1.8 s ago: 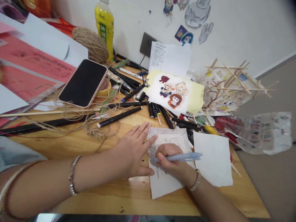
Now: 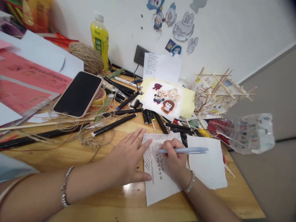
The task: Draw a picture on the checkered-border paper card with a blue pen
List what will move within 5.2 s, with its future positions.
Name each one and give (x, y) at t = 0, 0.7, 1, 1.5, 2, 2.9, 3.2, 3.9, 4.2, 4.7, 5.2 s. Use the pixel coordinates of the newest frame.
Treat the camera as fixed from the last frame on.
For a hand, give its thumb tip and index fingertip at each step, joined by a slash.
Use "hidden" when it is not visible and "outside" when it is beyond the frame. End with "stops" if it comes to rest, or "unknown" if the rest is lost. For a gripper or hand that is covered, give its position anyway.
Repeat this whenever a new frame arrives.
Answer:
light blue pen: (183, 150) (189, 153) (185, 152) (179, 149) (184, 145) (177, 147) (171, 151) (170, 153) stops
checkered-border paper card: (165, 167) (165, 158) stops
left hand: (150, 179)/(151, 141) (146, 163)/(151, 140) (146, 171)/(150, 142) (147, 170)/(147, 139) (146, 171)/(147, 140) (148, 170)/(148, 140) (149, 171)/(150, 141) stops
right hand: (165, 143)/(165, 154) (170, 141)/(168, 144) (164, 144)/(165, 153) (159, 145)/(164, 157) (166, 138)/(167, 149) (159, 142)/(163, 153) (151, 148)/(158, 159) (149, 150)/(157, 160) (149, 150)/(157, 161) stops

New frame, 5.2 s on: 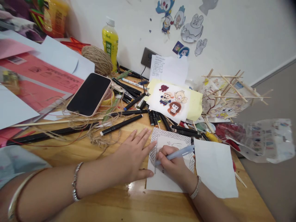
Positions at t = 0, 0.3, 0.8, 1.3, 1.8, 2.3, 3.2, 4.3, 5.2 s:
light blue pen: (175, 155) (175, 155) (176, 156) (176, 157) (178, 157) (178, 156) (178, 157) (178, 156) (182, 156)

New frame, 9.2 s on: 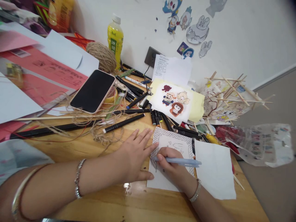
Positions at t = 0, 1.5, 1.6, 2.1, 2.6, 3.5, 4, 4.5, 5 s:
right hand: (158, 154)/(161, 164) (161, 154)/(163, 166) (160, 155)/(164, 167) (162, 155)/(164, 166) (161, 155)/(165, 167) (158, 157)/(162, 167) (159, 157)/(167, 168) (159, 158)/(168, 167) (159, 156)/(163, 167)

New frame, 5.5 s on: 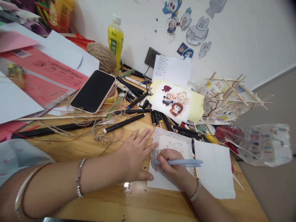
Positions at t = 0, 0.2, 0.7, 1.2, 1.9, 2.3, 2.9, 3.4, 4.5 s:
light blue pen: (179, 162) (180, 162) (181, 163) (179, 163) (179, 162) (180, 161) (188, 158) (201, 149) (204, 144)
checkered-border paper card: (172, 160) (172, 160) (172, 160) (172, 160) (172, 160) (172, 160) (172, 160) (171, 166) (178, 138)
right hand: (158, 156)/(162, 167) (159, 156)/(162, 167) (160, 156)/(161, 166) (159, 158)/(162, 168) (159, 158)/(164, 169) (161, 157)/(166, 169) (169, 150)/(168, 162) (193, 133)/(192, 130) (203, 130)/(196, 128)

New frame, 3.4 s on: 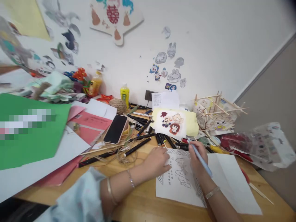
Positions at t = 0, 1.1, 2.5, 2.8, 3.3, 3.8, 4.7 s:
light blue pen: (200, 158) (204, 154) (194, 155) (188, 157) (190, 155) (191, 151) (209, 153)
checkered-border paper card: (179, 177) (174, 151) (159, 186) (163, 164) (166, 148) (167, 146) (144, 163)
left hand: (170, 168)/(167, 162) (160, 138)/(160, 137) (155, 156)/(163, 150) (159, 140)/(161, 136) (155, 140)/(154, 135) (157, 138)/(155, 132) (165, 145)/(166, 141)
right hand: (190, 146)/(189, 144) (198, 142)/(195, 141) (183, 148)/(181, 142) (178, 147)/(179, 146) (180, 146)/(182, 145) (183, 145)/(184, 142) (198, 141)/(193, 143)

